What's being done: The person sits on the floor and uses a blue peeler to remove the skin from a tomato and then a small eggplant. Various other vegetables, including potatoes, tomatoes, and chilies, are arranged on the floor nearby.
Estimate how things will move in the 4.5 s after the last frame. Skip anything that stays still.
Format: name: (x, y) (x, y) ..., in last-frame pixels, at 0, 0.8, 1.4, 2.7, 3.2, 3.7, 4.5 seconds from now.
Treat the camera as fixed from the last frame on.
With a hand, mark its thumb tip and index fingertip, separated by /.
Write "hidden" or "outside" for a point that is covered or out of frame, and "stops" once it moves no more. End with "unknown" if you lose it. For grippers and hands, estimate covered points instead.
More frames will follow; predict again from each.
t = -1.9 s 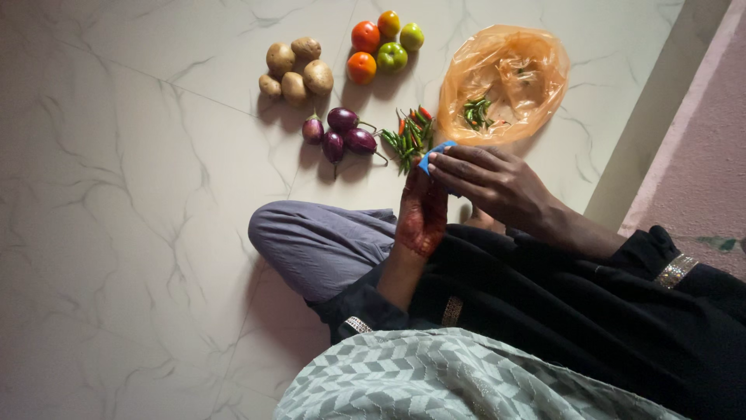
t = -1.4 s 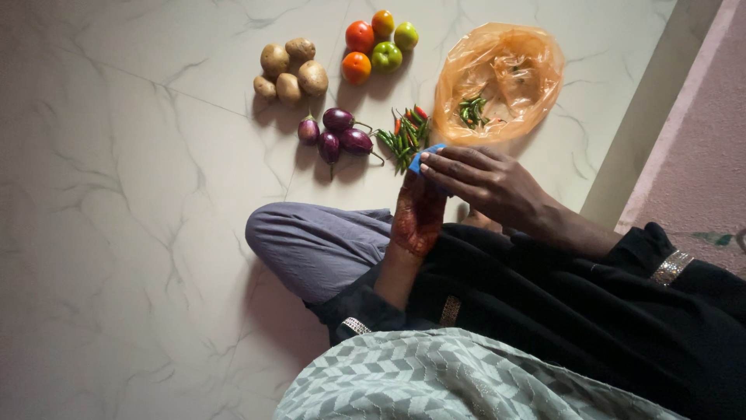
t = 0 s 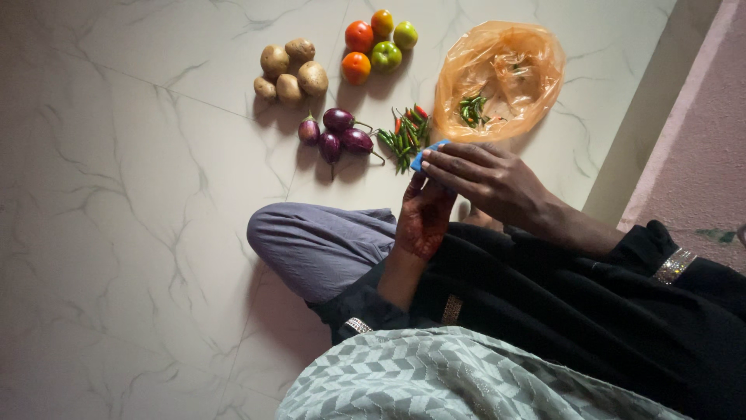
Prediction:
left hand: (431, 185)/(430, 158) (429, 183)/(433, 158) (434, 184)/(431, 157) (418, 173)/(424, 157) (426, 175)/(429, 155) (431, 181)/(432, 158) (431, 184)/(432, 161)

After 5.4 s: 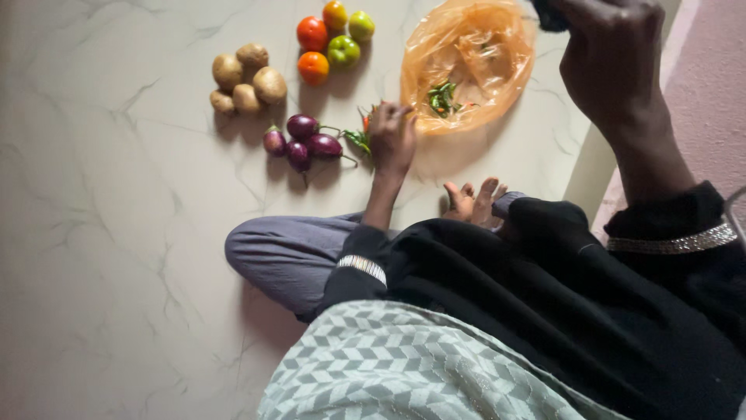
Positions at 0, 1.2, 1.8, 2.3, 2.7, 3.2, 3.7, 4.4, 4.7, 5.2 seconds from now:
blue cloth: (550, 14) (426, 117) (369, 170) (363, 179) (361, 184) (363, 181) (367, 177) (369, 181) (371, 171) (407, 168)
small orange chili: hidden (397, 98) hidden hidden hidden hidden hidden (355, 174) (368, 175) (389, 177)
left hand: (411, 118)/(409, 109) (404, 119)/(399, 100) (369, 177)/(356, 153) (366, 185)/(358, 162) (361, 188)/(352, 166) (361, 186)/(355, 168) (370, 189)/(365, 168) (358, 186)/(344, 166) (387, 193)/(380, 173) (386, 192)/(375, 166)
right hand: (583, 4)/(543, 3) (448, 117)/(418, 115) (392, 195)/(360, 180) (391, 207)/(355, 190) (387, 210)/(354, 197) (387, 208)/(357, 195) (392, 208)/(362, 192) (390, 208)/(359, 198) (396, 195)/(367, 184) (418, 179)/(399, 148)

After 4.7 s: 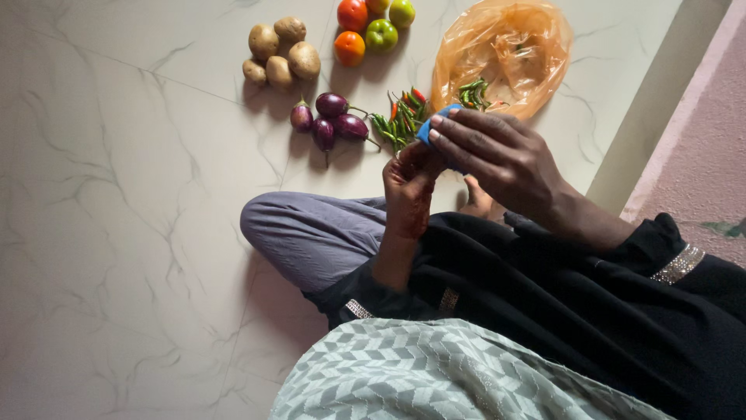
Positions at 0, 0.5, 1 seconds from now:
blue cloth: (437, 127) (466, 134) (465, 148)
small orange chili: (423, 138) (446, 141) (449, 152)
left hand: (438, 159)/(435, 138) (441, 156)/(433, 130) (455, 160)/(431, 141)
right hand: (455, 156)/(433, 138) (476, 145)/(460, 114) (465, 150)/(454, 141)

